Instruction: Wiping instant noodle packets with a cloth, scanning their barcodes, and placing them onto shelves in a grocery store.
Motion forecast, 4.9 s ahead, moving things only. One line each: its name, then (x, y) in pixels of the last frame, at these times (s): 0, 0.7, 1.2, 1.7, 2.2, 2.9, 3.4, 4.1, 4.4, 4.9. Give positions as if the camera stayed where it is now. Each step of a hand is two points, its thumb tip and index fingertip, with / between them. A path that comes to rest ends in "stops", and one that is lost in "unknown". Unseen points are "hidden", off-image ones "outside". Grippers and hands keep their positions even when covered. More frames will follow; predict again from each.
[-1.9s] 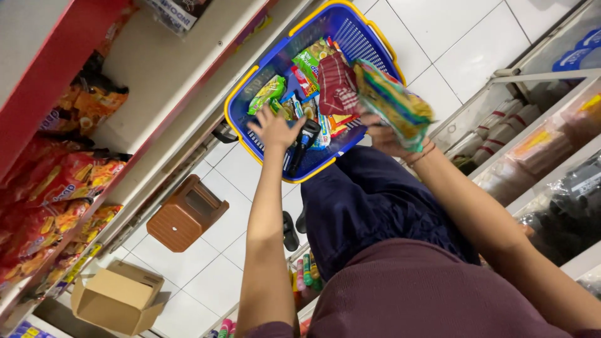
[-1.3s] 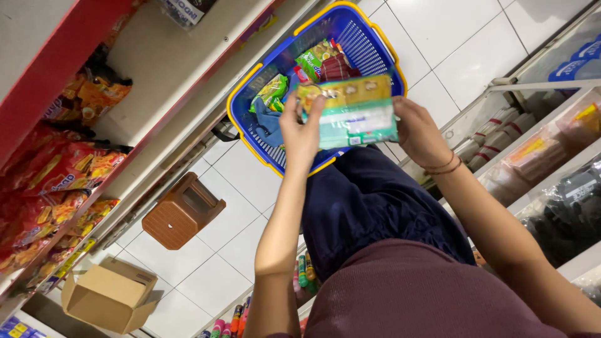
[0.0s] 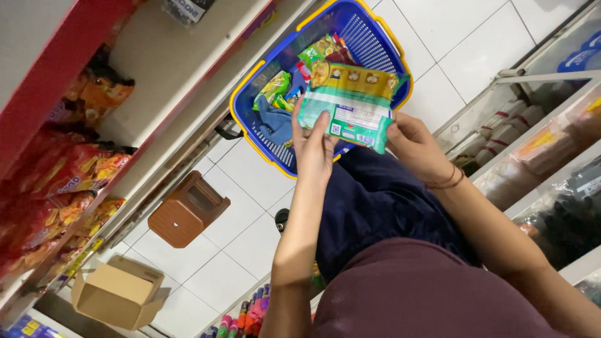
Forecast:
teal and yellow noodle packet: (347, 105) (356, 102) (347, 102) (353, 103) (395, 73) (395, 71) (393, 73) (404, 74) (410, 92) (292, 138)
black barcode scanner: hidden hidden hidden hidden (325, 154) (384, 208) (382, 208) (320, 125) (315, 124) (299, 126)
left hand: (318, 114)/(306, 95) (325, 110)/(312, 89) (318, 111)/(308, 94) (310, 144)/(301, 138) (339, 173)/(335, 160) (376, 272)/(384, 236) (373, 272)/(382, 234) (329, 151)/(310, 129) (305, 139)/(303, 127) (300, 166)/(292, 142)
right hand: (394, 124)/(374, 115) (397, 138)/(369, 122) (386, 124)/(356, 108) (408, 126)/(374, 110) (453, 114)/(424, 90) (453, 116)/(423, 87) (448, 116)/(418, 90) (453, 104)/(423, 82) (452, 116)/(425, 91) (309, 210)/(305, 207)

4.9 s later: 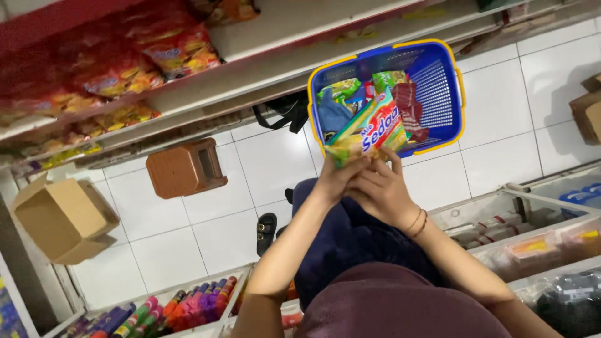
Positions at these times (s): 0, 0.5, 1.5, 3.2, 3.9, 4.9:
teal and yellow noodle packet: (368, 131) (271, 192) (52, 237) outside hidden hidden
black barcode scanner: (346, 138) (341, 120) stops
blue cloth: (332, 114) (332, 114) (332, 114) (332, 114) (332, 114) (393, 136)
left hand: (359, 157)/(359, 137) (237, 199)/(250, 188) (21, 279)/(20, 264) outside (190, 206)/(194, 194) (382, 154)/(399, 141)
right hand: (351, 194)/(354, 188) (275, 197)/(268, 157) (55, 226)/(56, 217) unknown

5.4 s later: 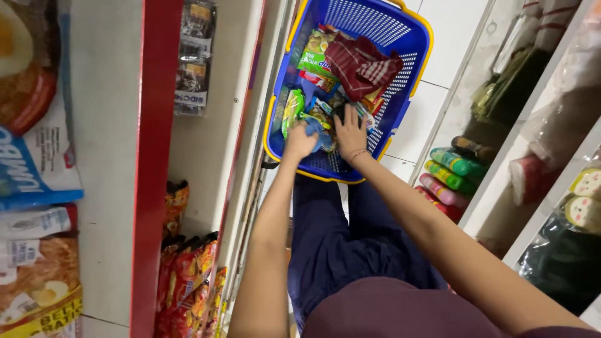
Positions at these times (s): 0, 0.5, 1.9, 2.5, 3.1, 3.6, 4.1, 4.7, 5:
black barcode scanner: hidden hidden hidden (309, 153) (342, 265) (342, 293) (292, 201) (271, 217) (271, 217)
yellow and lime noodle packet: (320, 115) (295, 140) (296, 180) (349, 156) (338, 165) (329, 179) (341, 159) (316, 202) (266, 299)
blue cloth: (316, 133) (270, 173) (257, 167) stops
left hand: (311, 137)/(305, 123) (260, 178)/(245, 164) (259, 192)/(265, 181) (309, 166)/(293, 160) (343, 297)/(337, 261) (349, 322)/(339, 277) (308, 216)/(283, 195) (319, 246)/(276, 227) (286, 329)/(249, 310)
right hand: (341, 133)/(337, 113) (309, 149)/(311, 139) (323, 187)/(306, 166) (357, 163)/(350, 143) (348, 174)/(339, 149) (339, 188)/(330, 164) (347, 172)/(344, 148) (331, 225)/(333, 199) (322, 307)/(297, 318)

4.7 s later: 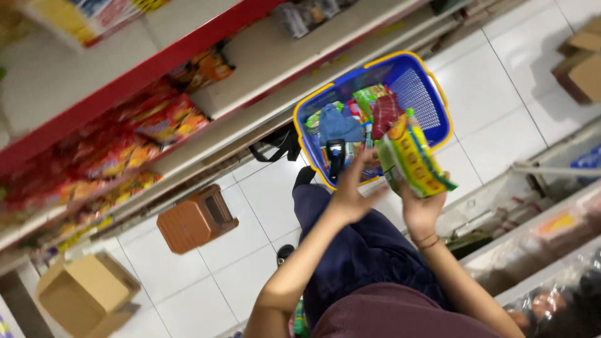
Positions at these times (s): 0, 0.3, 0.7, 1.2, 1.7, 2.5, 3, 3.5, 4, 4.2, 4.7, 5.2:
yellow and lime noodle packet: (411, 156) (345, 173) (246, 210) (71, 278) (1, 330) (29, 242) (69, 222) (77, 214) stops
blue cloth: (338, 126) (338, 126) (338, 126) (338, 126) (338, 126) (338, 126) (338, 126) (338, 126) (338, 126) (338, 126) (362, 134) (394, 153)
maroon checked cloth: (386, 114) (386, 114) (386, 114) (386, 114) (386, 114) (386, 114) (386, 114) (386, 114) (386, 114) (386, 114) (416, 131) (428, 112)
left hand: (385, 185)/(372, 149) (342, 202)/(322, 172) (231, 236)/(225, 212) (34, 318)/(49, 304) outside (30, 257)/(6, 256) (67, 230)/(64, 232) (82, 242)/(42, 250) (257, 215)/(253, 203) (308, 191)/(309, 180) (359, 152)/(364, 146) (385, 159)/(387, 155)
right hand: (401, 180)/(420, 164) (339, 231)/(340, 209) (274, 218)/(252, 171) (89, 270)/(78, 255) (33, 325)/(25, 303) (43, 242)/(32, 228) (76, 215)/(65, 201) (100, 235)/(80, 225) (298, 203)/(295, 195) (345, 178)/(344, 169) (395, 153)/(405, 141) (412, 150)/(428, 134)

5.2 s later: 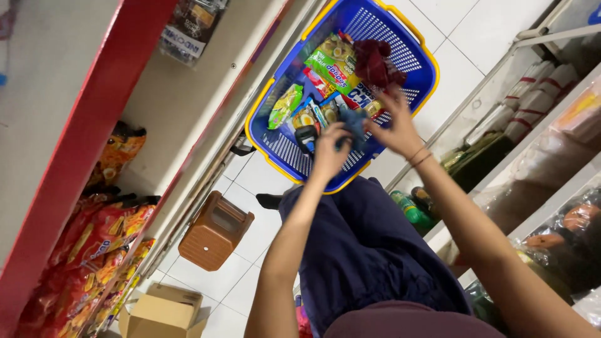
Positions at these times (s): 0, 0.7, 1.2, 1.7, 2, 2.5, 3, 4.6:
green Soto Madura noodle packet: (285, 106) (292, 106) (293, 104) (328, 174) (303, 220) (209, 294) outside outside
blue cloth: (352, 129) (366, 119) (344, 115) (335, 124) stops
left hand: (346, 140)/(346, 135) (292, 118)/(285, 107) (291, 116)/(287, 108) (304, 219)/(281, 207) (247, 231)/(252, 216) (145, 334)/(157, 320) outside outside
right hand: (369, 121)/(380, 93) (364, 112)/(381, 90) (359, 126)/(377, 101) (342, 184)/(337, 142) (322, 222)/(310, 179) (234, 250)/(222, 246) (115, 314)/(115, 312) outside

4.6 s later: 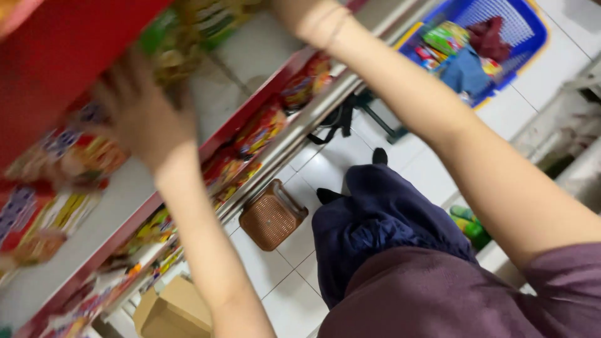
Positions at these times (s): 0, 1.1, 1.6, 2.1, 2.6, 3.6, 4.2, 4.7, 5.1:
green Soto Madura noodle packet: (445, 38) (445, 38) (489, 94) (499, 112) (533, 117) (217, 77) (214, 55) (269, 62) hidden
blue cloth: (463, 72) (467, 135) (473, 160) (446, 153) (446, 153) (446, 153) (446, 153) (461, 140) (427, 146)
left hand: (188, 86)/(126, 42) (468, 124)/(464, 121) (462, 126)/(446, 126) (455, 131)/(450, 132) (480, 132)/(469, 108) (191, 85)/(164, 83) (190, 101)/(92, 99) (393, 127)/(392, 111) (449, 168)/(451, 152)
right hand: (279, 14)/(281, 14) (458, 159)/(462, 138) (455, 179)/(452, 169) (497, 137)/(513, 126) (505, 138)/(496, 131) (244, 55)/(246, 41) (283, 56)/outside (443, 146)/(445, 132) (443, 155)/(437, 141)

